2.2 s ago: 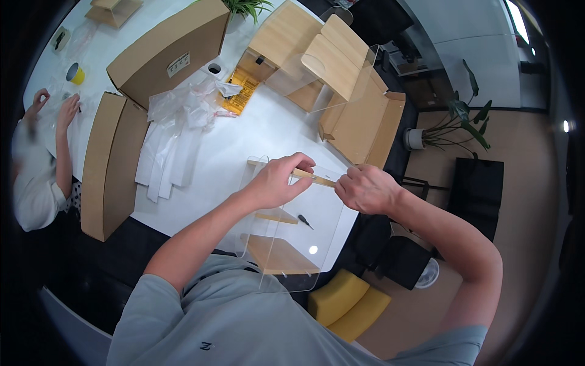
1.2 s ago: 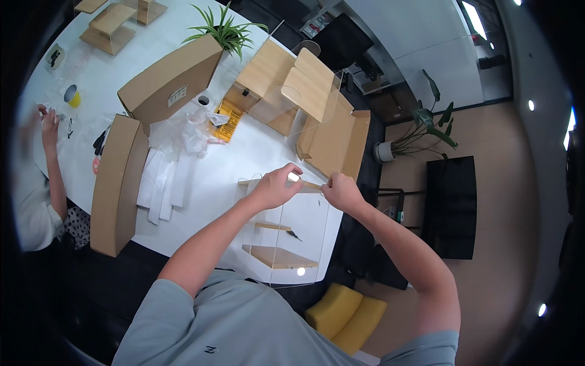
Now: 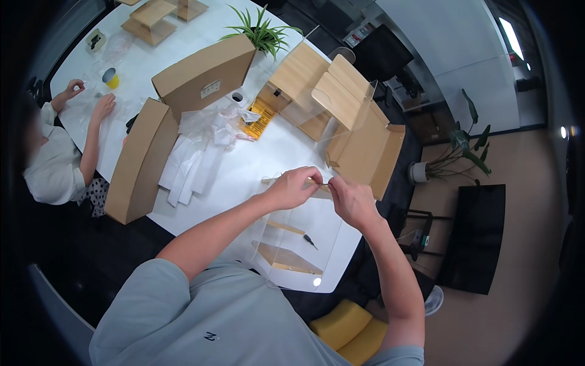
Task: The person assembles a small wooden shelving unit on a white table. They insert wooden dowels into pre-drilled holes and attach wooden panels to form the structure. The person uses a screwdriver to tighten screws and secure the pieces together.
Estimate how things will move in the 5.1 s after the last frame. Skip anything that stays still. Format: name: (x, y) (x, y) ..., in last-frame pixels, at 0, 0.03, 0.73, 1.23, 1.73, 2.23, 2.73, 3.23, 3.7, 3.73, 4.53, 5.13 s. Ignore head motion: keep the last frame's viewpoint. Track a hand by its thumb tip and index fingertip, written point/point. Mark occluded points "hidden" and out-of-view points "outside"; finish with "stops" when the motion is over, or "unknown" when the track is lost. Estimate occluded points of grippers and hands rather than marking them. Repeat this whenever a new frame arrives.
small wooden shelf unit with clear acrylic sides: (292, 228) (292, 228) (291, 228) (289, 228) (290, 228) (291, 229) (295, 229) (293, 242) (299, 240) (299, 241) (308, 241) (306, 241)
small metal hex key: (325, 184) (326, 184) (324, 185) (326, 185) (327, 185) (329, 186) (339, 193) (355, 238) (352, 256) (352, 256) (349, 250) (349, 250)
left hand: (316, 187)/(317, 181) (316, 187)/(317, 182) (317, 187)/(320, 170) (324, 188)/(322, 185) (321, 186)/(319, 182) (317, 184)/(312, 175) (330, 187)/(326, 188) (344, 236)/(341, 238) (336, 233)/(332, 219) (333, 232)/(329, 216) (301, 272)/(325, 236) (300, 276)/(326, 237)
right hand: (333, 187)/(335, 188) (333, 188)/(335, 189) (328, 191)/(330, 191) (329, 192)/(336, 190) (330, 184)/(335, 189) (334, 187)/(339, 190) (346, 193)/(349, 195) (359, 242)/(361, 246) (355, 260)/(358, 263) (355, 260)/(358, 263) (355, 255)/(357, 257) (357, 255)/(358, 253)

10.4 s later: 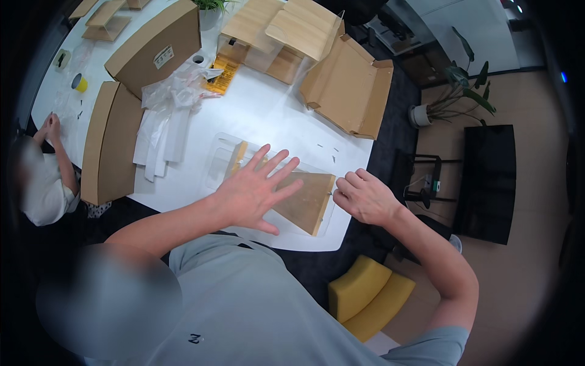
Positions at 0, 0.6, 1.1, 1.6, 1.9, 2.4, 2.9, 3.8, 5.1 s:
small metal hex key: (333, 194) (335, 194) (335, 196) (354, 181) (343, 192) (334, 191) (333, 191) (332, 191) (339, 192)
right hand: (343, 198)/(348, 196) (347, 196)/(352, 195) (337, 196)/(333, 206) (357, 185)/(360, 191) (349, 194)/(351, 197) (343, 194)/(346, 197) (342, 192)/(345, 195) (342, 197)/(345, 198) (345, 196)/(350, 198)

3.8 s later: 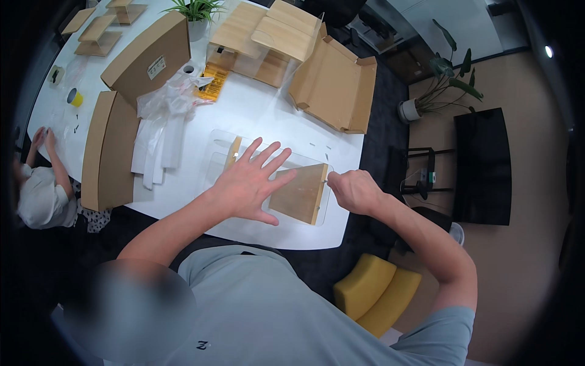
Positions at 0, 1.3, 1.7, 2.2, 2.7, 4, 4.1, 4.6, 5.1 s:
small metal hex key: (326, 181) (334, 181) (331, 191) (328, 190) (329, 191) (329, 190) (328, 189) (332, 187) (337, 175)

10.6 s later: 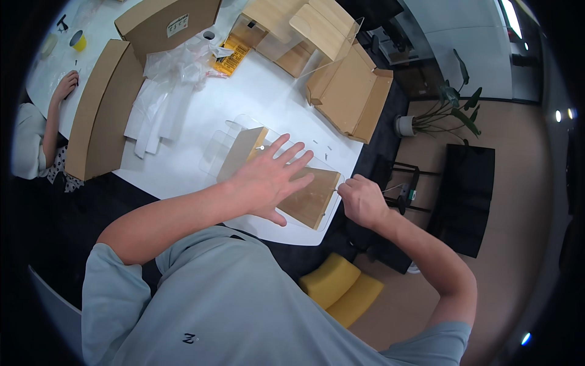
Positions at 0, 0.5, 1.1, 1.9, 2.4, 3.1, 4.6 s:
small metal hex key: (337, 190) (344, 185) (328, 215) (327, 214) (334, 215) (327, 214) (327, 214)
right hand: (342, 194)/(347, 196) (346, 185)/(344, 190) (335, 221)/(336, 224) (330, 217)/(328, 216) (337, 219)/(338, 224) stops

